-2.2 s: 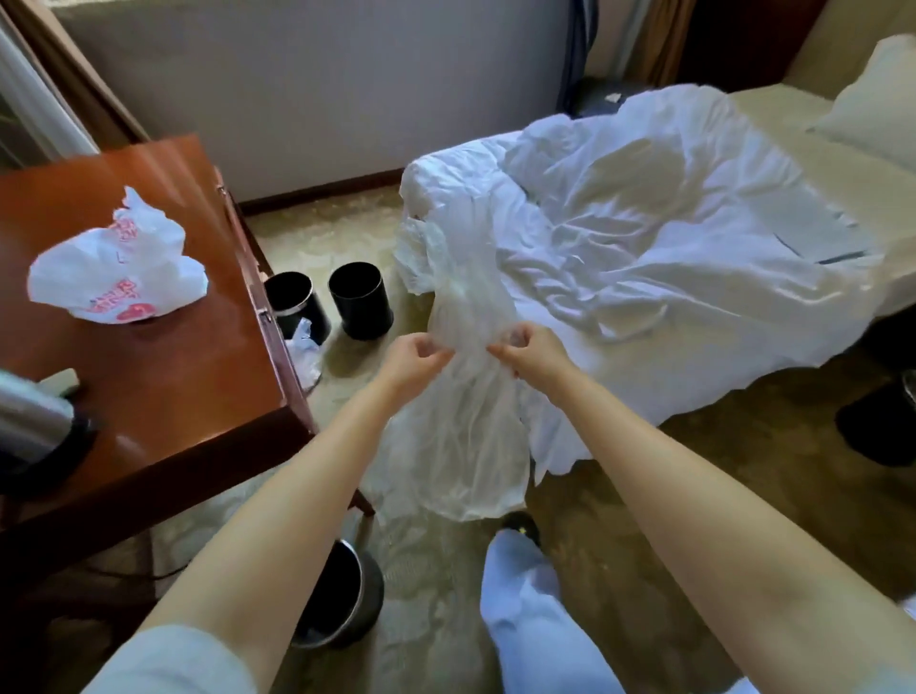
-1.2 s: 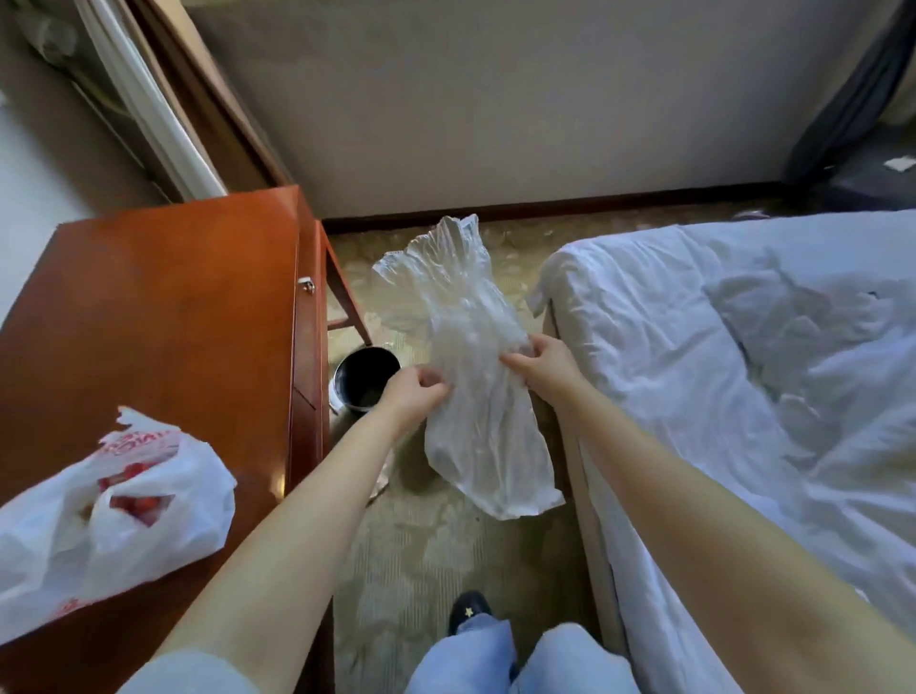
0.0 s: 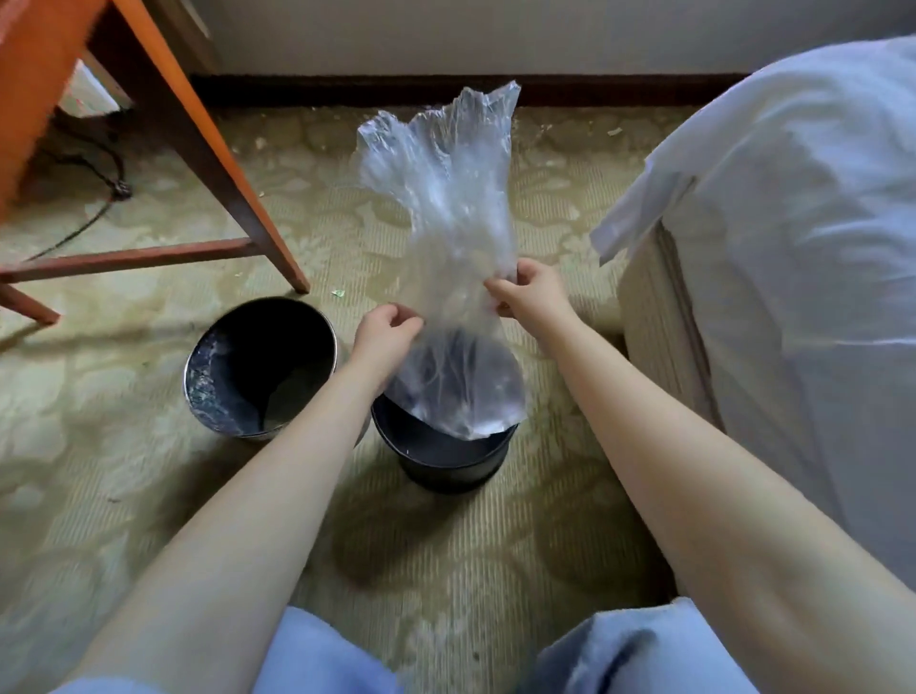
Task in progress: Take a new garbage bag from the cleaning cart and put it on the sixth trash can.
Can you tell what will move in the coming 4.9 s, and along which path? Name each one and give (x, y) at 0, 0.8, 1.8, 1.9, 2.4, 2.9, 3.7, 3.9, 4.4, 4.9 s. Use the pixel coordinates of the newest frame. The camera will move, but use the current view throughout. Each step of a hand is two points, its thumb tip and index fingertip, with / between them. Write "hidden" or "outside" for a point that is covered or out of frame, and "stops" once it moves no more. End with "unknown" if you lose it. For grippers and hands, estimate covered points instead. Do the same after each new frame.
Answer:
clear new garbage bag: (451, 265) (448, 343) (443, 354) (442, 355) (453, 375) (455, 366) (460, 368) (457, 335) (439, 373) (452, 385)
left hand: (420, 322)/(421, 324) (413, 351)/(412, 346) (401, 323)/(387, 348) (386, 328)/(370, 351) (431, 365)/(440, 361) (435, 301)/(418, 334) (409, 305)/(390, 295) (499, 417)/(494, 359) (413, 395)/(401, 396) (432, 443)/(423, 417)
right hand: (487, 287)/(494, 289) (494, 358)/(509, 351) (481, 314)/(497, 311) (501, 324)/(513, 318) (460, 364)/(465, 272) (475, 350)/(486, 336) (510, 320)/(513, 342) (504, 314)/(506, 334) (444, 427)/(433, 350) (465, 433)/(464, 404)

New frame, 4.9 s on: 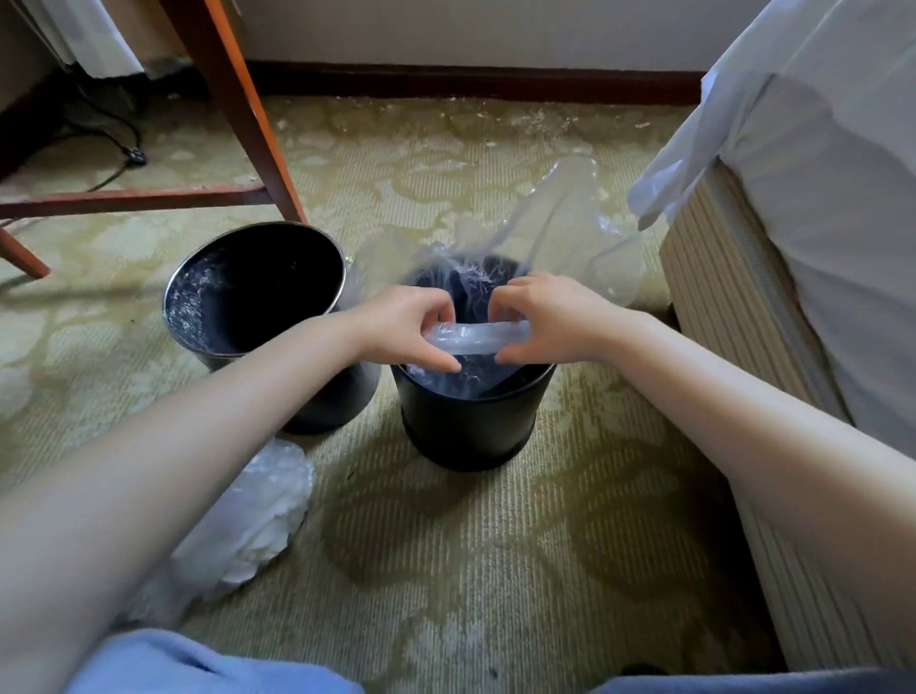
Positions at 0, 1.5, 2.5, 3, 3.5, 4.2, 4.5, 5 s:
clear new garbage bag: (484, 293) (486, 315) (473, 324) (469, 323) (474, 331) (475, 340) stops
left hand: (456, 366)/(446, 334) (443, 280)/(449, 252) (432, 295)/(414, 303) (470, 370)/(446, 337) (424, 396)/(416, 399) (454, 394)/(438, 392) (433, 411)/(409, 384) (467, 397)/(425, 394)
right hand: (498, 355)/(497, 323) (510, 272)/(511, 221) (502, 291)/(518, 297) (484, 315)/(502, 302) (493, 386)/(504, 393) (501, 388)/(505, 371) (520, 411)/(538, 385) (487, 374)/(498, 376)

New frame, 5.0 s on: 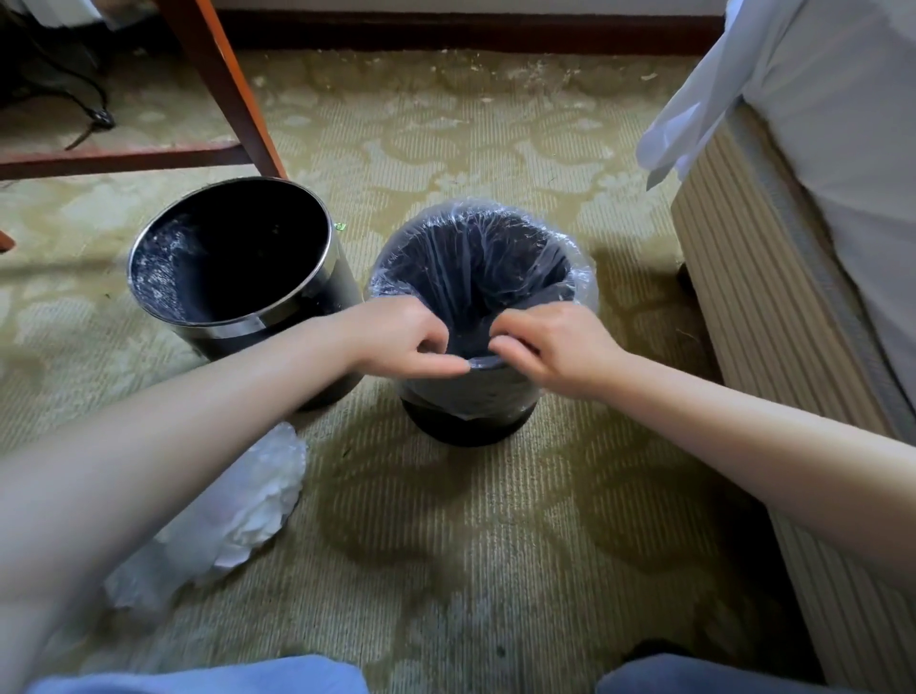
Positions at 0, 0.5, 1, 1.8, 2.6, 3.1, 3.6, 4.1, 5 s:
clear new garbage bag: (479, 298) (475, 305) (479, 295) (479, 311) (468, 299) (471, 323) (469, 332) (468, 323) (464, 321)
left hand: (469, 364)/(423, 362) (444, 317)/(439, 319) (432, 244)/(429, 250) (417, 239)/(402, 208) (555, 368)/(526, 369) (436, 312)/(435, 325) (424, 254)/(443, 256) (426, 267)/(435, 272) (383, 205)/(375, 189)
right hand: (490, 337)/(502, 341) (490, 299)/(494, 304) (478, 375)/(480, 383) (506, 239)/(524, 234) (524, 240)/(524, 224) (491, 260)/(480, 246) (442, 333)/(435, 324) (491, 307)/(485, 296) (434, 260)/(436, 271)

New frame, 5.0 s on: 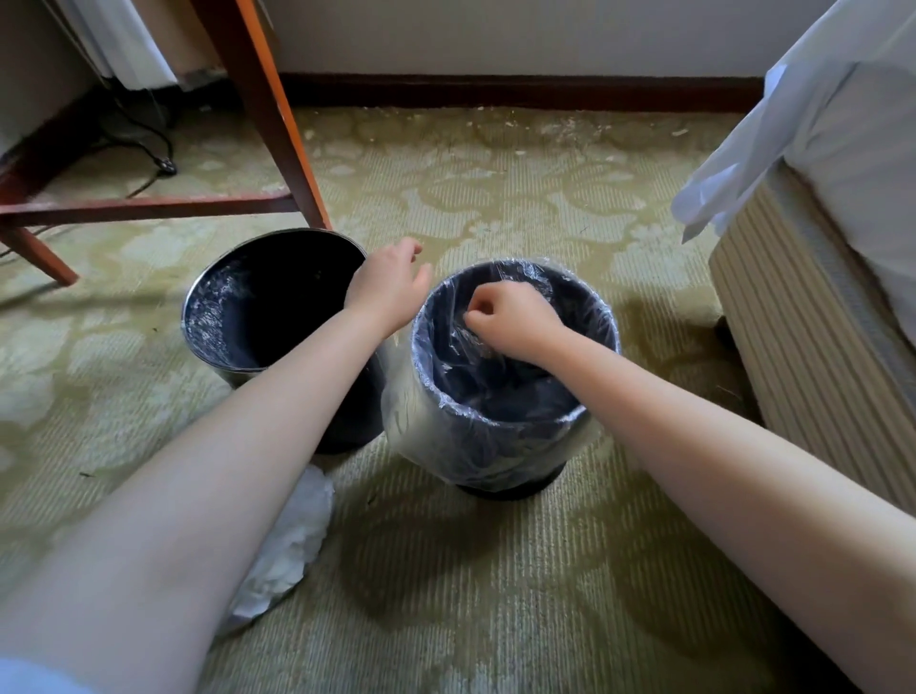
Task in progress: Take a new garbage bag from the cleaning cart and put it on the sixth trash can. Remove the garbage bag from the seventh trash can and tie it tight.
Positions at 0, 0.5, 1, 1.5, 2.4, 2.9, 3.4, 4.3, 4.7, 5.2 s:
clear new garbage bag: (501, 375) (529, 314) stops
black trash can shell with silver rim: (279, 322) (305, 333) (291, 328) (296, 117) outside (585, 135) (546, 314) (536, 318) stops
filled translucent garbage bag: (283, 544) (283, 544) (283, 544) (283, 544) (283, 544) (283, 544) (283, 544) (283, 544) (236, 529) (270, 415)
left hand: (425, 258)/(417, 242) (227, 300)/(204, 271) (210, 345)/(168, 315) (195, 147)/(122, 94) outside (394, 150)/(367, 107) (423, 349)/(388, 283) (163, 482)/(150, 478) (191, 505)/(150, 452) (159, 161)/(154, 195)
right hand: (473, 312)/(474, 323) (356, 261)/(369, 236) (367, 286)/(358, 241) (431, 99)/(409, 33) outside (709, 67)/(684, 60) (635, 307)/(625, 269) (258, 447)/(256, 397) (234, 439)/(256, 451) outside

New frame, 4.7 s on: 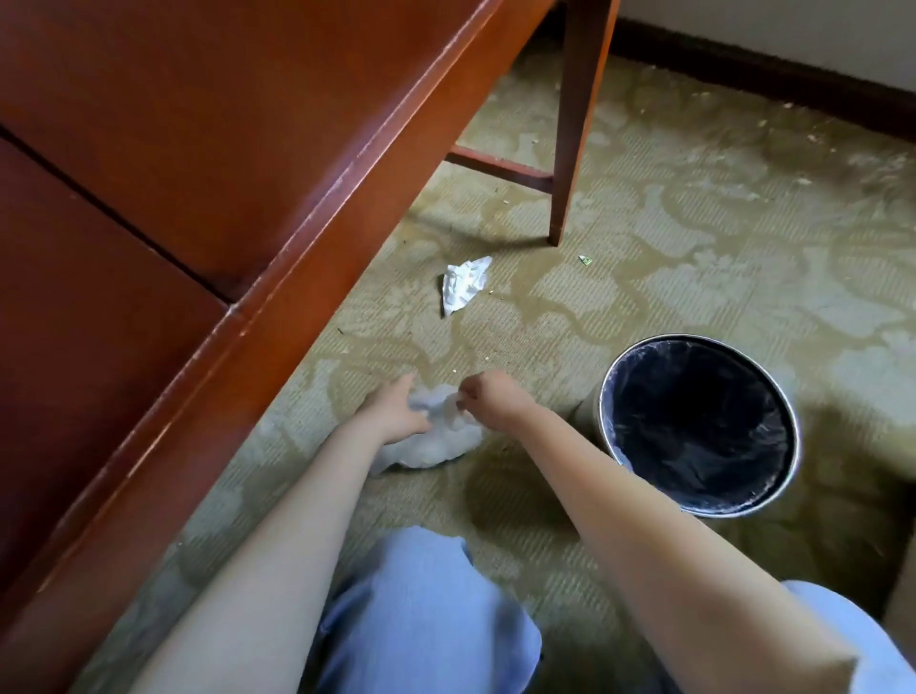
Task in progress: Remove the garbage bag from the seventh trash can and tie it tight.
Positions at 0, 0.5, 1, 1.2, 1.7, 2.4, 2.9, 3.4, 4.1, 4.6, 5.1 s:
filled translucent garbage bag: (429, 434) (584, 438) hidden hidden hidden hidden hidden hidden hidden hidden hidden
left hand: (428, 423)/(411, 373) (572, 363)/(562, 377) unknown
right hand: (463, 396)/(469, 406) (738, 270)/(718, 291) unknown

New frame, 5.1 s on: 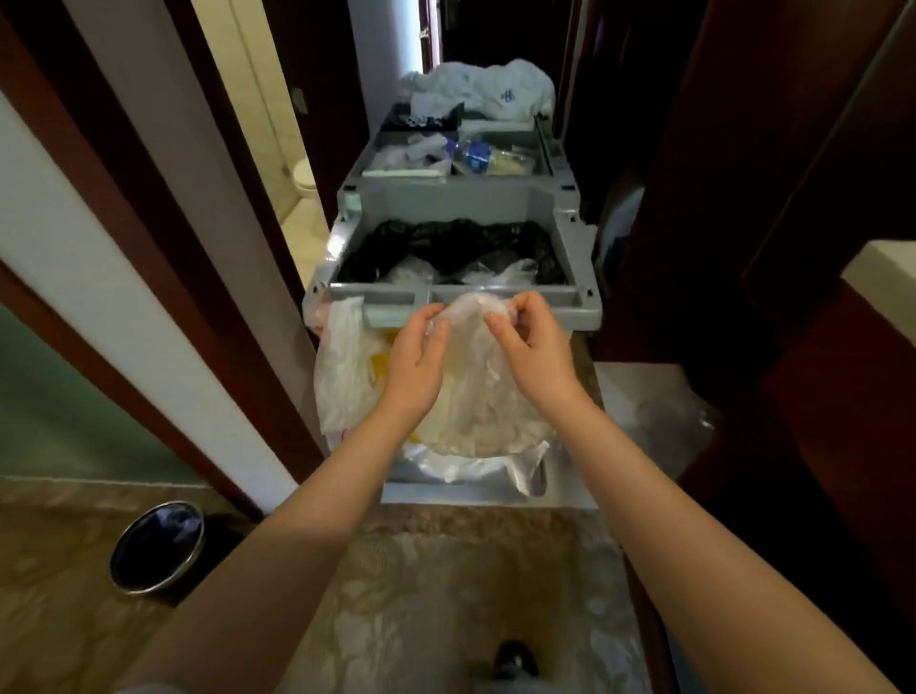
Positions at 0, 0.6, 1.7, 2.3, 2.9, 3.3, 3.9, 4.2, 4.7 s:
filled translucent garbage bag: (477, 379) (465, 182) (439, 239) (437, 241) hidden hidden hidden hidden hidden
left hand: (444, 316)/(442, 303) (441, 151)/(446, 150) (402, 242)/(402, 259) (207, 409)/(208, 417) unknown
right hand: (488, 313)/(507, 325) (470, 147)/(482, 152) (431, 253)/(437, 258) (251, 381)/(239, 388) outside unknown

